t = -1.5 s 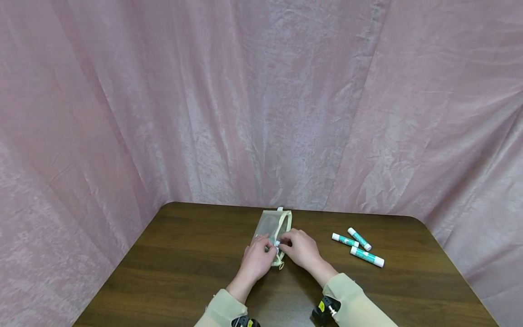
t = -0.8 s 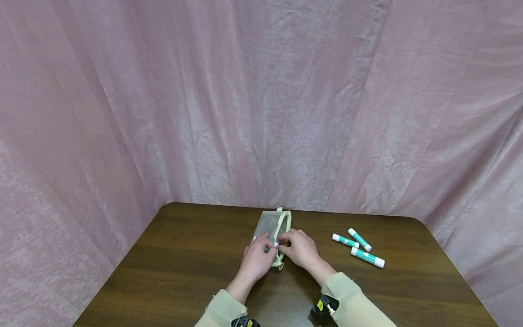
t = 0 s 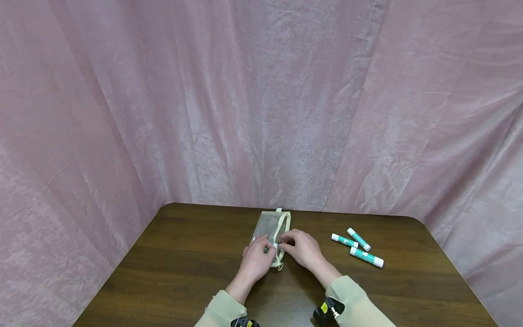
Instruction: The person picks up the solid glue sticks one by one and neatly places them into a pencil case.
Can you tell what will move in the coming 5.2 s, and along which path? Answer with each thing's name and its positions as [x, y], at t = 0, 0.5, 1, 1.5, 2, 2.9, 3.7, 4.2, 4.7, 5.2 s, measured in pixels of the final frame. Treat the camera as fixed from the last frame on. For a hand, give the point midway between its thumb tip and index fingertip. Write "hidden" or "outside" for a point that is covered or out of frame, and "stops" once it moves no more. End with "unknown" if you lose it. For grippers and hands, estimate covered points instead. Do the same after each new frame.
right hand: [277, 242] [285, 240] [295, 240] [304, 236] [317, 235] [341, 234] [360, 238] [369, 241] [372, 251] [372, 255]

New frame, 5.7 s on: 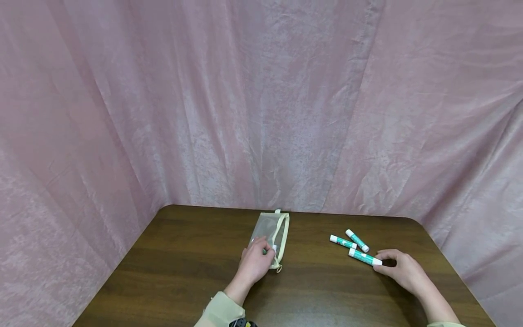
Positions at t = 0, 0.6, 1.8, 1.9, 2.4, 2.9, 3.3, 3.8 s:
white and teal glue stick: [365, 258] [366, 258] [367, 258] [366, 256] [363, 248] [360, 242] [352, 237] [334, 235]
right hand: [370, 261] [373, 264] [374, 262] [374, 262] [373, 254] [368, 248] [360, 243] [342, 240]

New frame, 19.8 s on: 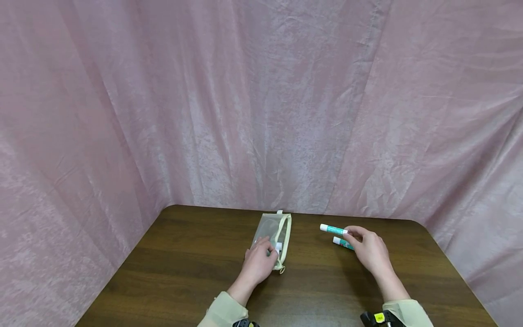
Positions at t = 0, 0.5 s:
white and teal glue stick: [334, 230] [322, 230]
right hand: [340, 232] [329, 231]

